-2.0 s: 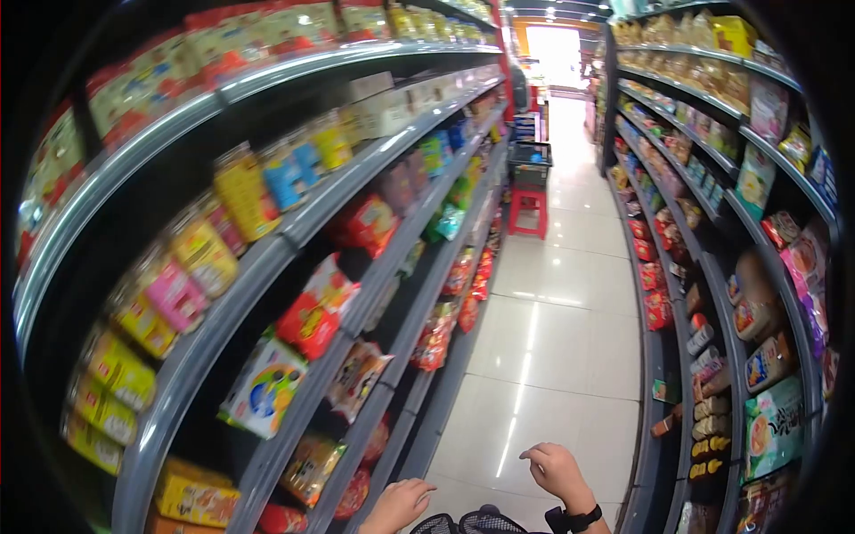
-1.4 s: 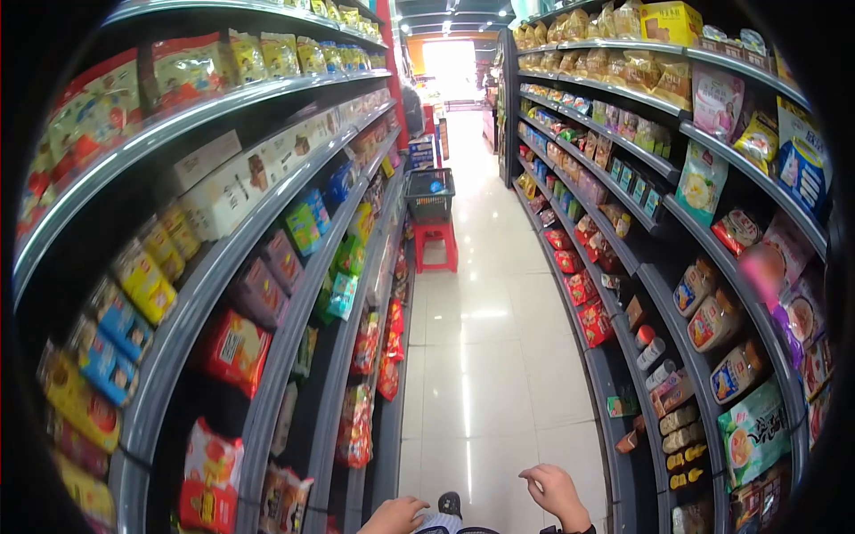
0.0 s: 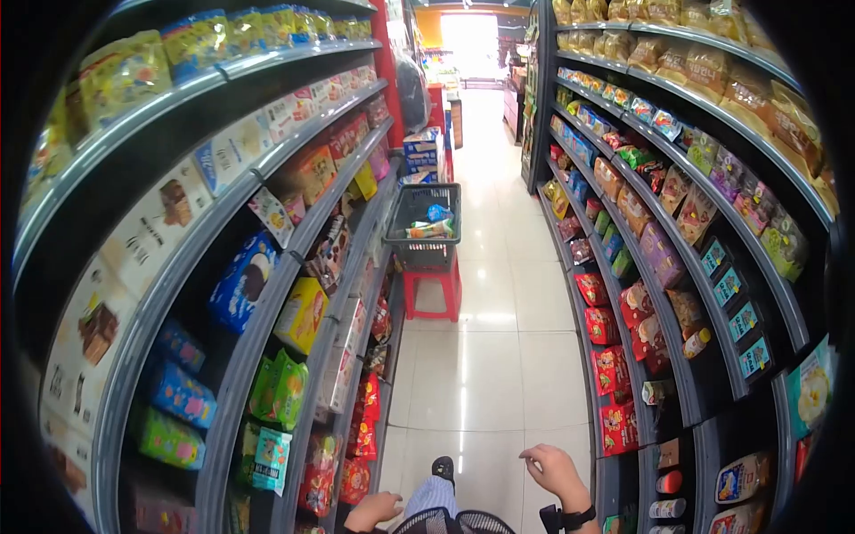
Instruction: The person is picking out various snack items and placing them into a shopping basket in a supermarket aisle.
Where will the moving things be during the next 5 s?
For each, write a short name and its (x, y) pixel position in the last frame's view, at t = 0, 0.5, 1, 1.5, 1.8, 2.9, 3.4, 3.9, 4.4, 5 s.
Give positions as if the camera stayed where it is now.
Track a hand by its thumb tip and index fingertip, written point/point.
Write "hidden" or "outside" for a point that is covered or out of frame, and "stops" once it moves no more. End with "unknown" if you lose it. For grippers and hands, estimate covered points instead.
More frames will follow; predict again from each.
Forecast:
orange and white cracker pack: (429, 230) (429, 230) (429, 230) (429, 230) (429, 230) (424, 228) (432, 208) (417, 213) (427, 223) (461, 261)
left hand: (402, 510)/(399, 503) (401, 395)/(398, 390) (436, 310)/(433, 309) (426, 277)/(424, 278) (416, 241)/(415, 243) (429, 219)/(426, 216) (425, 218)/(425, 206) (418, 215)/(407, 212) (434, 227)/(420, 226) (473, 270)/(457, 270)
right hand: (528, 462)/(524, 458) (514, 347)/(512, 344) (522, 255)/(519, 254) (487, 226)/(484, 224) (464, 209)/(462, 208) (437, 230)/(440, 229) (444, 202)/(441, 204) (438, 217)/(426, 209) (442, 211)/(433, 203) (458, 209)/(447, 190)

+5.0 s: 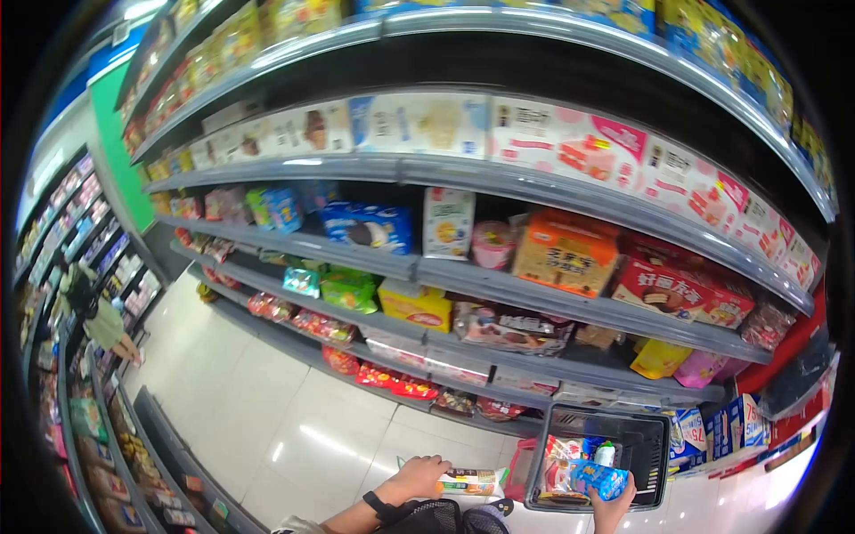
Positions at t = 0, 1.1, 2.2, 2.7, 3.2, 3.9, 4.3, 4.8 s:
blue cartoon biscuit box: (598, 479) (354, 355) (277, 216) (293, 215) stops
orange and white cracker pack: (465, 482) (320, 483) (266, 396) (249, 354) (239, 361) (228, 331) (238, 279) (250, 274)
left hand: (439, 491)/(447, 470) (301, 500)/(294, 478) (240, 399)/(238, 385) (222, 357)/(217, 342) (207, 358)/(204, 343) (201, 321)/(200, 306) (195, 300)/(196, 293) (181, 307)/(183, 304)
right hand: (592, 493)/(631, 473) (347, 377)/(366, 326) (263, 228)/(270, 193) (278, 216)/(286, 190) (247, 241)/(241, 223) (213, 315)/(207, 302) (221, 276)/(229, 263) (230, 273)/(238, 259)

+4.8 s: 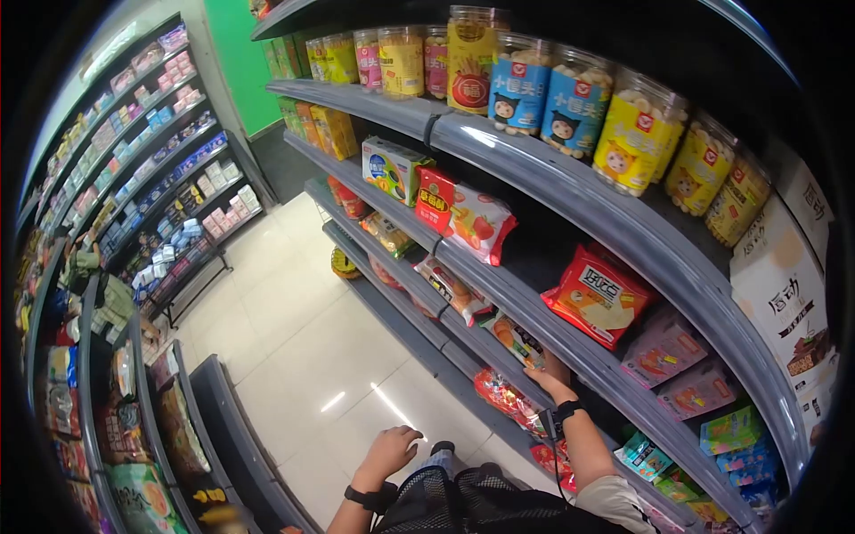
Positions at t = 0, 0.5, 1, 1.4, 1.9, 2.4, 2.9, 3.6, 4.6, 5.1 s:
left hand: (416, 447)/(421, 438) (416, 416)/(421, 407) (436, 409)/(442, 401) (459, 398)/(466, 390) (431, 418)/(437, 409) (490, 430)/(496, 422) (576, 489)/(583, 482) outside outside unknown

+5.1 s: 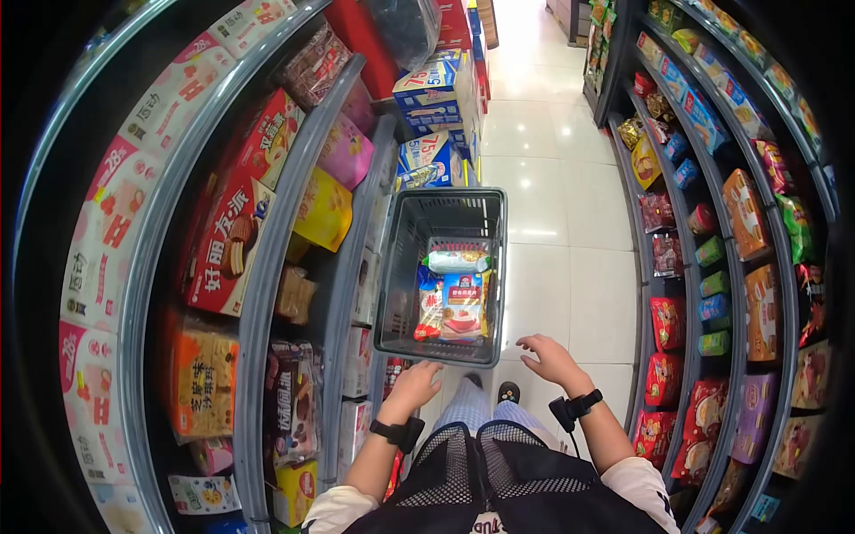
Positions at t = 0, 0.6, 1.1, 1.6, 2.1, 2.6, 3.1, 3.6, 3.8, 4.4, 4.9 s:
green and white cracker pack: (457, 262) (453, 253) (461, 257) (443, 259) (448, 351) (434, 475) outside outside outside outside outside
left hand: (440, 383)/(439, 367) (435, 266)/(437, 256) (439, 259)/(443, 242) (429, 279)/(417, 255) (427, 382)/(413, 353) (423, 519)/(396, 504) outside outside outside outside outside
right hand: (524, 359)/(520, 345) (495, 313)/(491, 302) (495, 303)/(494, 296) (492, 313)/(493, 305) (509, 350)/(504, 338) (457, 444)/(446, 433) outside outside outside outside outside

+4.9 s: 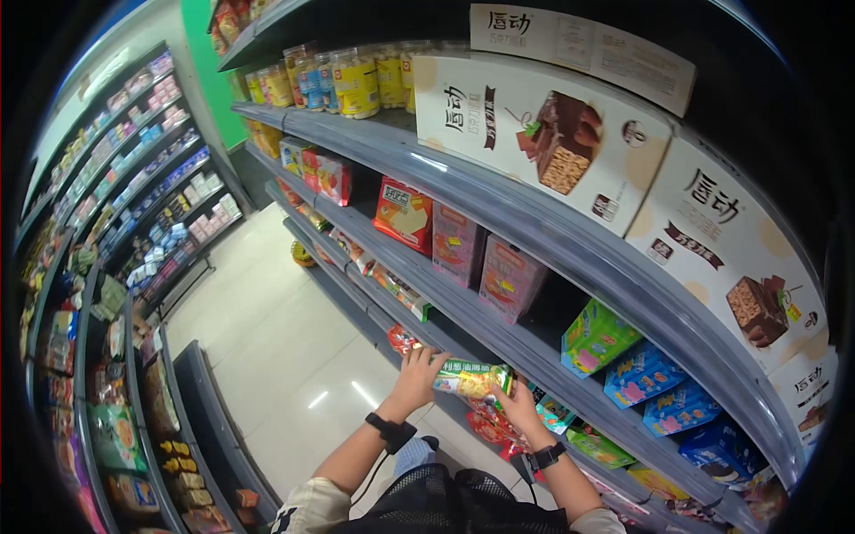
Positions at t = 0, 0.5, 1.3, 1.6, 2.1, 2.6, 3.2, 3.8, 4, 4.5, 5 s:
green and white cracker pack: (468, 378) (466, 344) (473, 328) (473, 328) hidden hidden hidden hidden hidden hidden hidden
left hand: (432, 382)/(449, 354) (442, 336)/(458, 312) (454, 376)/(465, 358) (518, 459)/(532, 460) outside outside outside outside outside outside outside
right hand: (492, 389)/(501, 377) (477, 354)/(492, 344) (522, 446)/(525, 437) (569, 528)/(574, 519) outside outside outside outside outside outside outside

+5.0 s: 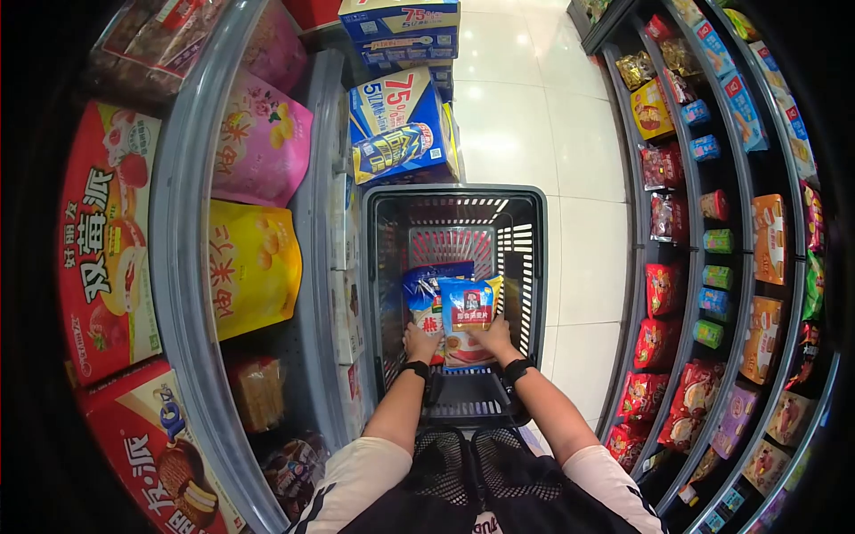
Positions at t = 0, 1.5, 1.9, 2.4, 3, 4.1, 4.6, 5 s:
light blue Quaker oatmeal bag: (470, 318) (471, 315) (585, 359) (620, 478) outside outside outside outside
blue, white and red oatmeal bag: (427, 306) (425, 292) (478, 302) (619, 412) (694, 473) outside outside outside
left hand: (444, 334)/(410, 322) (461, 343)/(447, 330) (501, 351)/(492, 335) unknown
right hand: (463, 331)/(496, 316) (500, 342)/(506, 327) (623, 406)/(622, 381) unknown

